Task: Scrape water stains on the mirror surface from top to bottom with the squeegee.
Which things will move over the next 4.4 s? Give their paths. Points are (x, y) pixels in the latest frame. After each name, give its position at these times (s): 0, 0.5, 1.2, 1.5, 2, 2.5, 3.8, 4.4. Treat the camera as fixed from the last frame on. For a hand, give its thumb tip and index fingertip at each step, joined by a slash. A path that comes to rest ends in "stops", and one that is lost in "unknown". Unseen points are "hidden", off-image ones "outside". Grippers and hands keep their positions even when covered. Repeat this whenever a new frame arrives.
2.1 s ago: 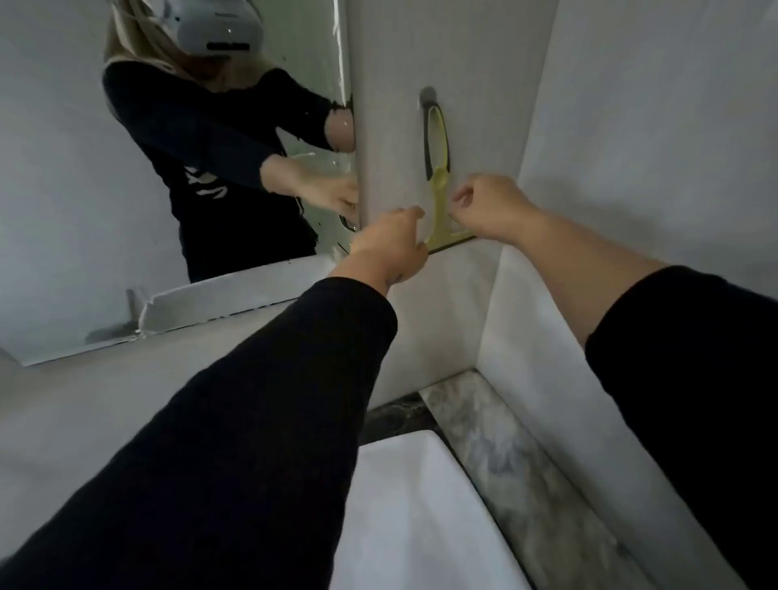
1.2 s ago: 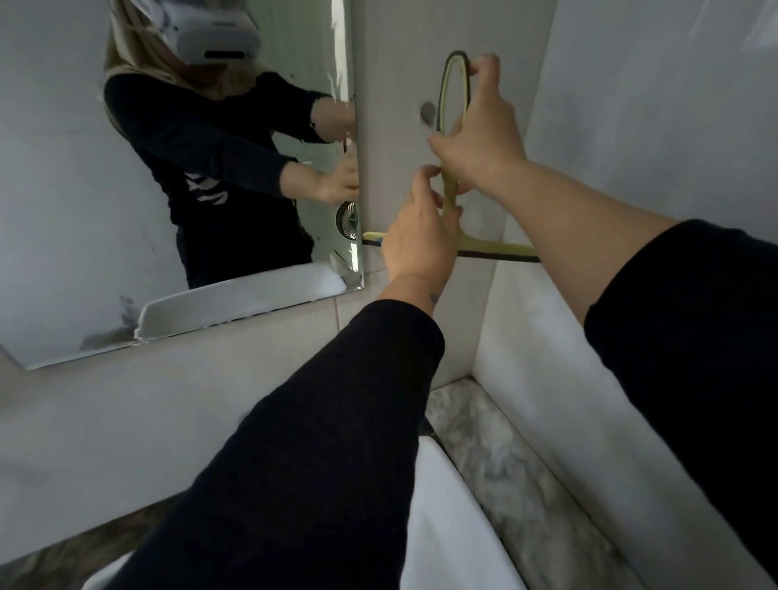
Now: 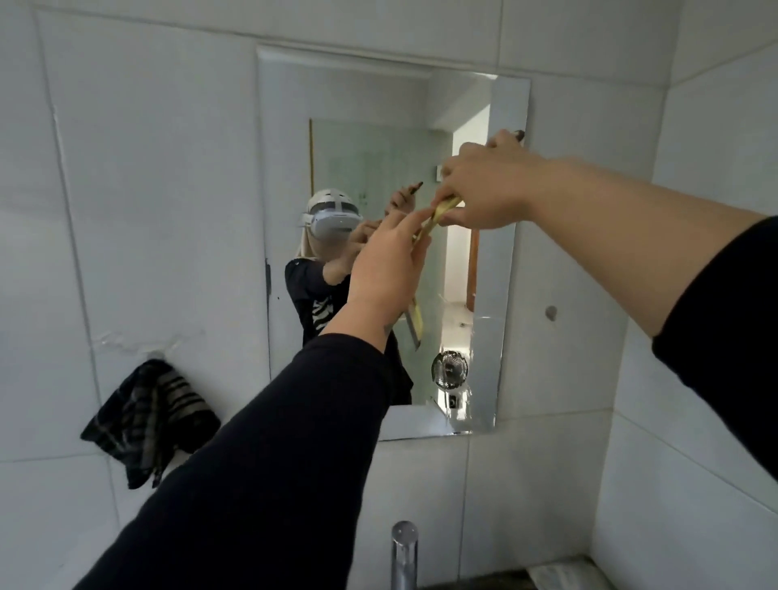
yellow squeegee: (439, 210) (375, 142) (298, 44) (326, 53) (439, 78) (501, 100) (361, 157) (363, 173)
left hand: (428, 231)/(431, 209) (346, 175)/(341, 144) (347, 201)/(277, 152) (346, 216)/(280, 156) (346, 217)/(280, 159) (349, 219)/(283, 162) (329, 253)/(262, 198) (327, 257)/(261, 200)
right hand: (432, 212)/(435, 207) (394, 129)/(375, 124) (324, 50)/(286, 14) (355, 59)/(321, 22) (483, 99)/(445, 51) (525, 125)/(510, 79) (360, 174)/(375, 140) (382, 194)/(369, 156)

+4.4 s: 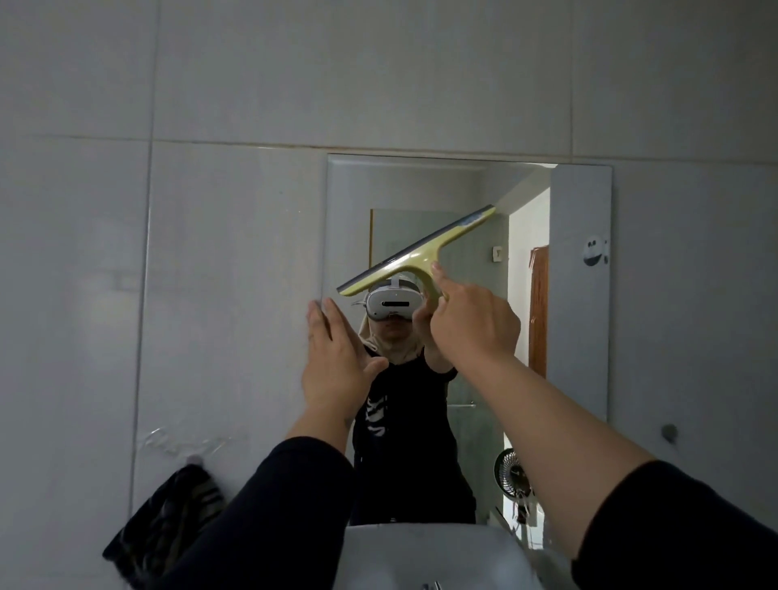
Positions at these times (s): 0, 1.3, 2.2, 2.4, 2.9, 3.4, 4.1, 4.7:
yellow squeegee: (429, 269) (559, 348) (427, 360) (413, 366) (425, 368) (498, 398) (545, 448) (469, 475)
left hand: (385, 356)/(320, 296) (410, 381)/(353, 321) (360, 419)/(306, 358) (359, 419)/(307, 360) (366, 449)/(320, 382) (384, 441)/(336, 378) (396, 446)/(338, 378) (358, 510)/(308, 443)
right hand: (450, 291)/(436, 250) (562, 376)/(563, 335) (415, 391)/(431, 350) (413, 403)/(417, 357) (442, 405)/(425, 357) (528, 440)/(500, 383) (552, 491)/(546, 439) (457, 516)/(472, 468)

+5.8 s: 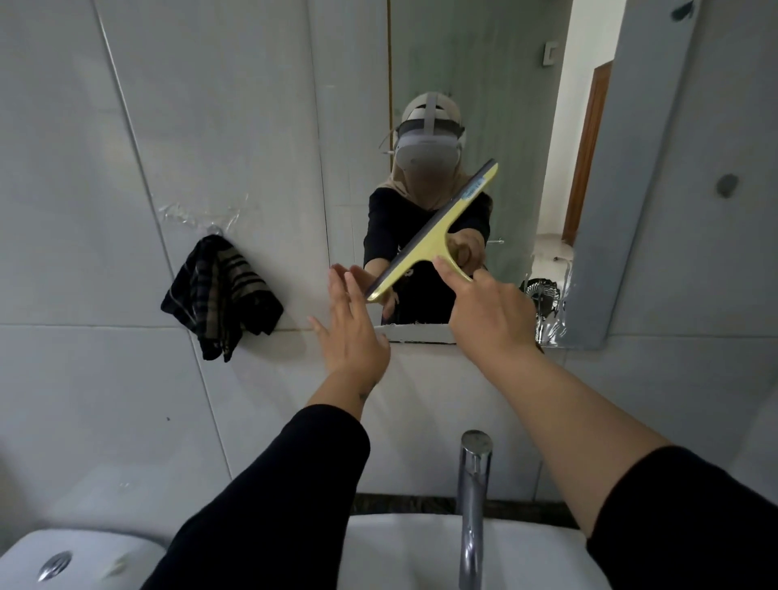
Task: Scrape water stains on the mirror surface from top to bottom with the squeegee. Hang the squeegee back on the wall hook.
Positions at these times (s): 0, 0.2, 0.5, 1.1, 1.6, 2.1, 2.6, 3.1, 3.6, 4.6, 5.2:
yellow squeegee: (438, 253) (468, 264) (524, 277) (573, 324) (485, 348) (422, 370) (530, 435) (708, 338) outside (775, 227) (721, 256)
left hand: (382, 331)/(343, 273) (397, 346)/(372, 285) (412, 348)/(389, 287) (415, 352)/(392, 288) (369, 365)/(333, 312) (361, 405)/(334, 346) (471, 414)/(495, 357) (586, 366)/(629, 323) (641, 378)/(698, 313) (618, 345)/(636, 303) (325, 315)/(336, 303)
right hand: (472, 293)/(441, 242) (498, 303)/(466, 252) (538, 313)/(513, 264) (554, 351)/(553, 311) (464, 373)/(476, 338) (418, 399)/(423, 356) (543, 442)/(529, 420) (680, 341)/(667, 292) (730, 255)/outside (684, 301)/(716, 229) (366, 304)/(370, 299)

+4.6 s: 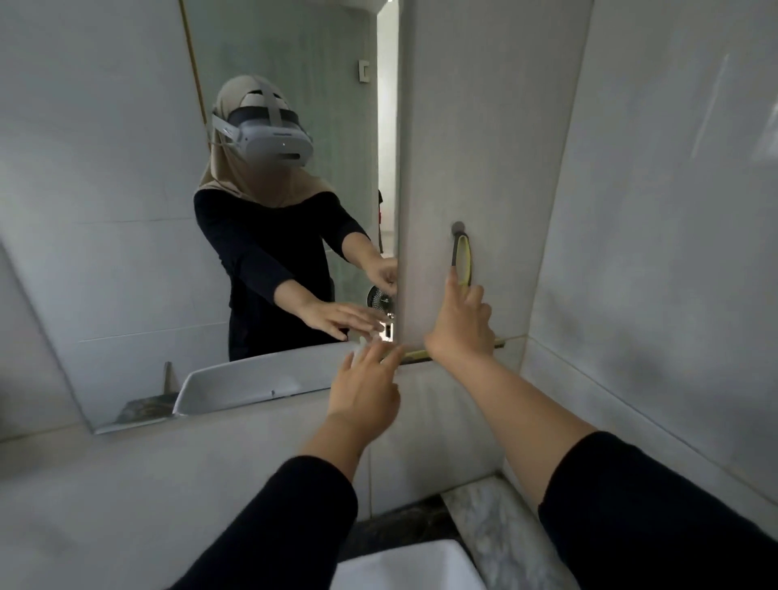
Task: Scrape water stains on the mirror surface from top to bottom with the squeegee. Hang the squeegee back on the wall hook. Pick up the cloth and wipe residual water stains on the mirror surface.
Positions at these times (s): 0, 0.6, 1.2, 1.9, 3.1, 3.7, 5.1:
yellow squeegee: (462, 286) (395, 356) stops
left hand: (394, 379)/(406, 337) (32, 429)/(61, 402) outside outside (44, 97)/outside (54, 108)/outside (24, 102)/outside
right hand: (438, 332)/(453, 268) (91, 406)/(111, 389) outside outside outside outside outside

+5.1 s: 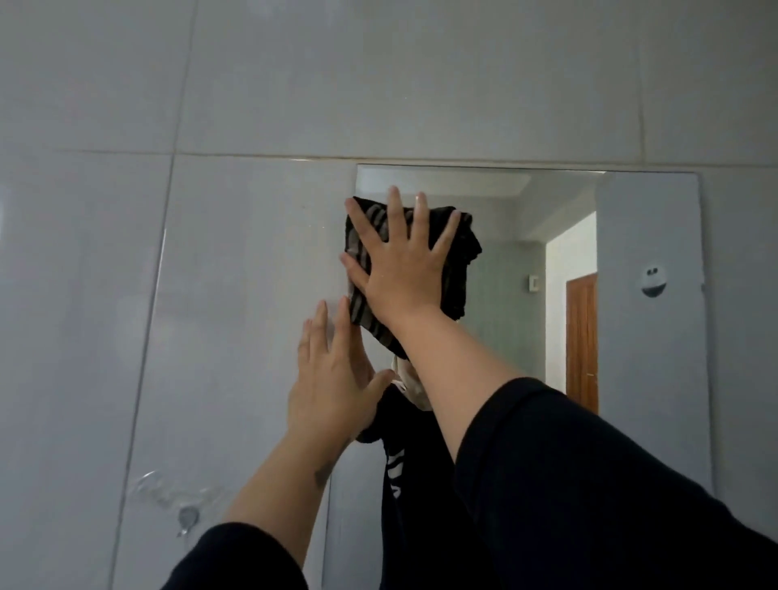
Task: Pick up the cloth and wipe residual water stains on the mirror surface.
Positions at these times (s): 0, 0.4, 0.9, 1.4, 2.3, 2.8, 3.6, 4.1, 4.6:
dark striped cloth: (408, 268) (402, 320) (538, 347) (692, 414) (439, 402) (383, 495) outside outside outside
left hand: (393, 364)/(337, 289) (389, 424)/(326, 362) (363, 439)/(327, 363) (386, 429)/(328, 366) (367, 520)/(318, 444) outside/(310, 515) outside/(323, 530) outside/(325, 532) outside/(294, 582)
right hand: (344, 250)/(353, 193) (345, 312)/(340, 262) (474, 325)/(480, 272) (649, 373)/(667, 330) (377, 391)/(381, 338) (331, 502)/(320, 443) (570, 560)/(575, 499) outside/(634, 564) outside/(417, 558)

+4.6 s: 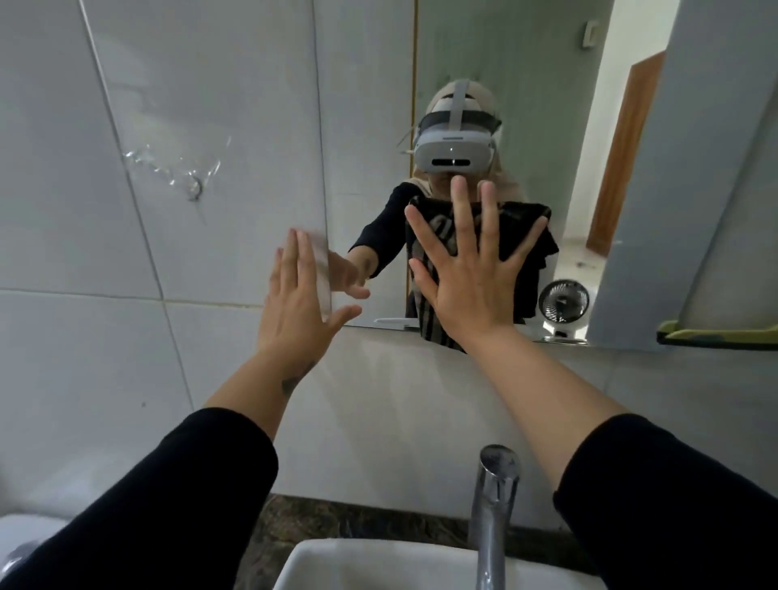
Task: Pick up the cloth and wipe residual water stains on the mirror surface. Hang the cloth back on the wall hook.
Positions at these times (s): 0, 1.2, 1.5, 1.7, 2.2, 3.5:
dark striped cloth: (477, 268) (531, 325) (631, 336) (631, 362) (449, 258) (189, 242)
left hand: (361, 301)/(299, 229) (438, 381)/(415, 308) (509, 377)/(506, 300) (568, 329)/(564, 276) (400, 184)/(393, 184) (162, 262)/(155, 206)
right hand: (413, 256)/(414, 201) (477, 338)/(461, 293) (593, 340)/(564, 297) (596, 334)/(613, 271) (429, 181)/(421, 155) (217, 263)/(221, 216)

